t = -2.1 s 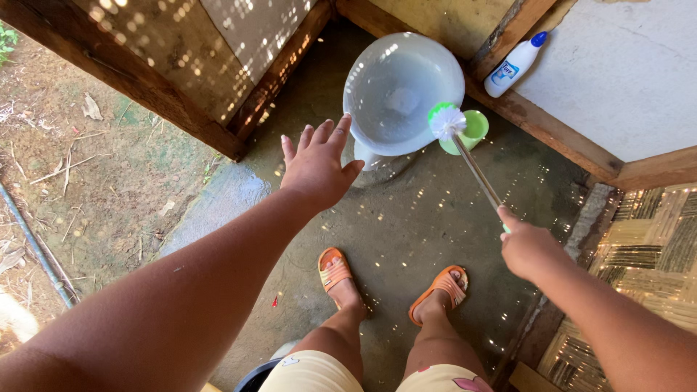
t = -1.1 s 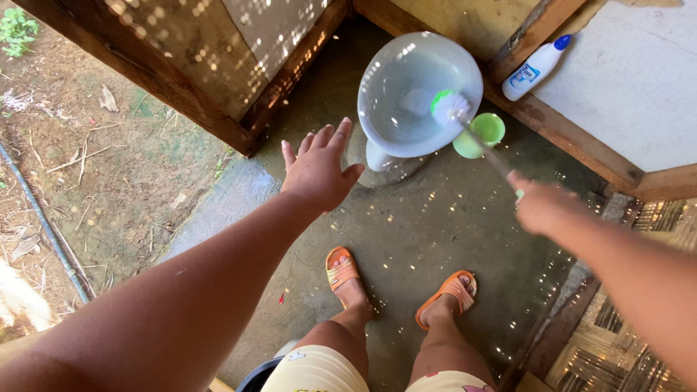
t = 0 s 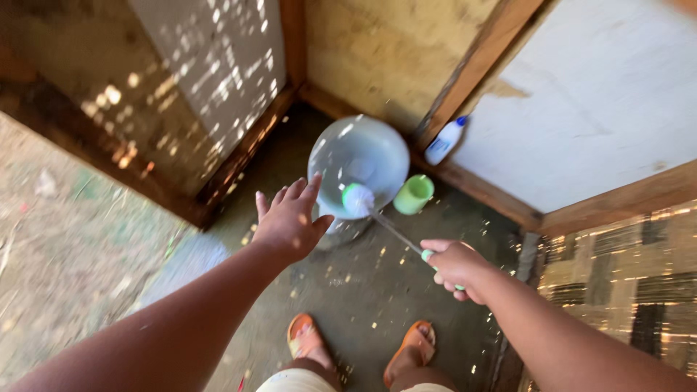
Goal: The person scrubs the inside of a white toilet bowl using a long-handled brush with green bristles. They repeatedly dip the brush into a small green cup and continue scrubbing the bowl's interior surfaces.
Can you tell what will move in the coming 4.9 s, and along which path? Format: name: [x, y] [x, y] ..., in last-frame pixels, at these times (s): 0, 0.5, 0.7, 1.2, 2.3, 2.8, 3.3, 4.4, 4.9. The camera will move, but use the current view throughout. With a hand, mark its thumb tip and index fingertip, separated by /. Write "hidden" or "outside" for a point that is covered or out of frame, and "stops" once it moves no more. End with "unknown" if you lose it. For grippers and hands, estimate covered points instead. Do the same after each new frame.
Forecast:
long-handled toilet brush with white and green bristles: [405, 240] [492, 237] [512, 232] [560, 207] [524, 172] [489, 159] [453, 145] [456, 133] [453, 141]
left hand: [331, 219]/[316, 172] [334, 195]/[311, 135] [349, 192]/[317, 131] [405, 188]/[356, 138] [375, 143]/[338, 98] [391, 133]/[354, 100] [392, 147]/[360, 125] [387, 148]/[358, 125] [385, 149]/[354, 128]
right hand: [427, 255]/[424, 244] [531, 263]/[520, 250] [553, 257]/[540, 246] [610, 221]/[591, 212] [563, 189]/[553, 181] [519, 161]/[509, 156] [472, 139]/[456, 136] [458, 109]/[443, 106] [455, 125]/[442, 124]

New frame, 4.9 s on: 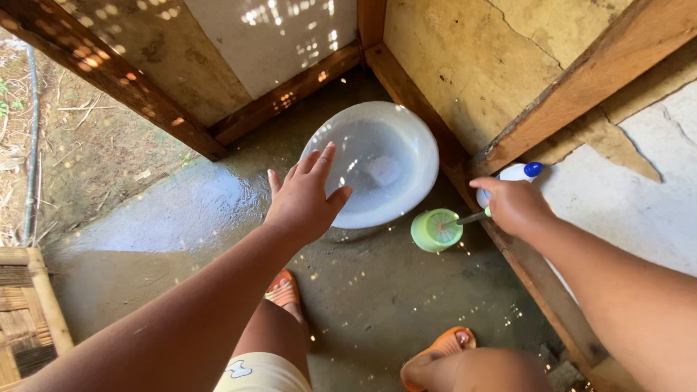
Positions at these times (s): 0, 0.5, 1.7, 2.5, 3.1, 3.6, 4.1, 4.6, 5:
long-handled toilet brush with white and green bristles: [473, 218] [463, 230] [507, 279] [357, 270] [330, 237] [327, 217] [332, 191] [350, 164] [355, 195]
left hand: [347, 192]/[327, 144] [349, 190]/[332, 144] [226, 189]/[215, 109] [200, 233]/[176, 161] [165, 225]/[162, 165] [166, 213]/[166, 155] [169, 217]/[172, 162] [162, 215]/[165, 160] [160, 217]/[164, 163]
right hand: [485, 201]/[472, 191] [479, 211]/[474, 206] [549, 314]/[559, 297] [397, 308]/[407, 286] [344, 284]/[360, 265] [335, 264]/[351, 249] [329, 242]/[346, 229] [344, 216]/[360, 205] [355, 222]/[370, 213]

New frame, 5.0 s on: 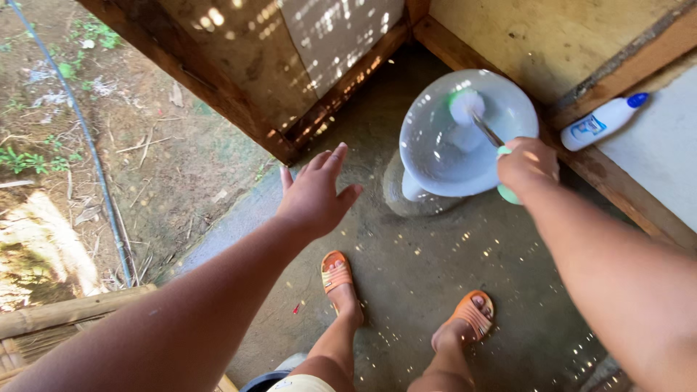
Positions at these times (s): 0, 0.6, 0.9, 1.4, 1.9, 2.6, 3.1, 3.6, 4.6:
long-handled toilet brush with white and green bristles: [491, 134] [470, 194] [464, 192] [487, 132] [491, 123] [597, 126] [552, 83] [539, 81] [517, 109]
left hand: [359, 189]/[340, 144] [364, 175]/[348, 126] [362, 167]/[351, 116] [379, 169]/[363, 118] [399, 164]/[376, 115] [412, 141]/[385, 95] [445, 129]/[418, 81] [445, 129]/[418, 83] [450, 132]/[428, 81]
right hand: [500, 157]/[508, 146] [494, 245]/[500, 220] [486, 240]/[495, 215] [500, 182]/[503, 163] [502, 160]/[502, 139] [652, 169]/[650, 143] [605, 115]/[594, 98] [587, 118]/[580, 99] [557, 149]/[548, 131]

